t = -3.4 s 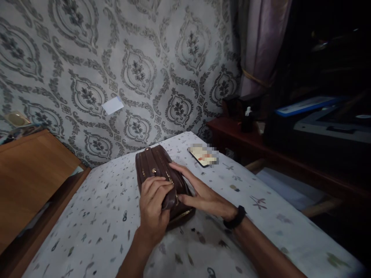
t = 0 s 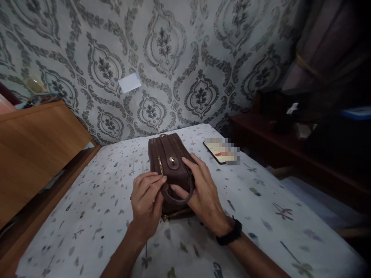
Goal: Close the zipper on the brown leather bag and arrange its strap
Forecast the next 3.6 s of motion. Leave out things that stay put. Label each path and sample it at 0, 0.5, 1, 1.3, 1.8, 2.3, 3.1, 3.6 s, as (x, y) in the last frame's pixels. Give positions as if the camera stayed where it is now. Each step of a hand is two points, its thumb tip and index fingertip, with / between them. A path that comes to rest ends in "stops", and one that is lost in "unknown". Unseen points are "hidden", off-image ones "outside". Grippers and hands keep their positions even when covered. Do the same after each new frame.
brown leather bag: (172, 172) (173, 172) (176, 169) (178, 170) stops
left hand: (161, 186)/(169, 179) (161, 196)/(172, 188) (178, 189)/(186, 178) (186, 183)/(198, 177) (188, 179)/(193, 179) (190, 186)/(197, 186) (186, 183)/(195, 180) (189, 180)/(192, 180)
right hand: (175, 181)/(181, 158) (174, 182)/(181, 158) (183, 185)/(185, 159) (192, 186)/(188, 157) (193, 189)/(189, 155) (192, 190)/(189, 156) (191, 194)/(189, 155) (189, 190)/(189, 156)

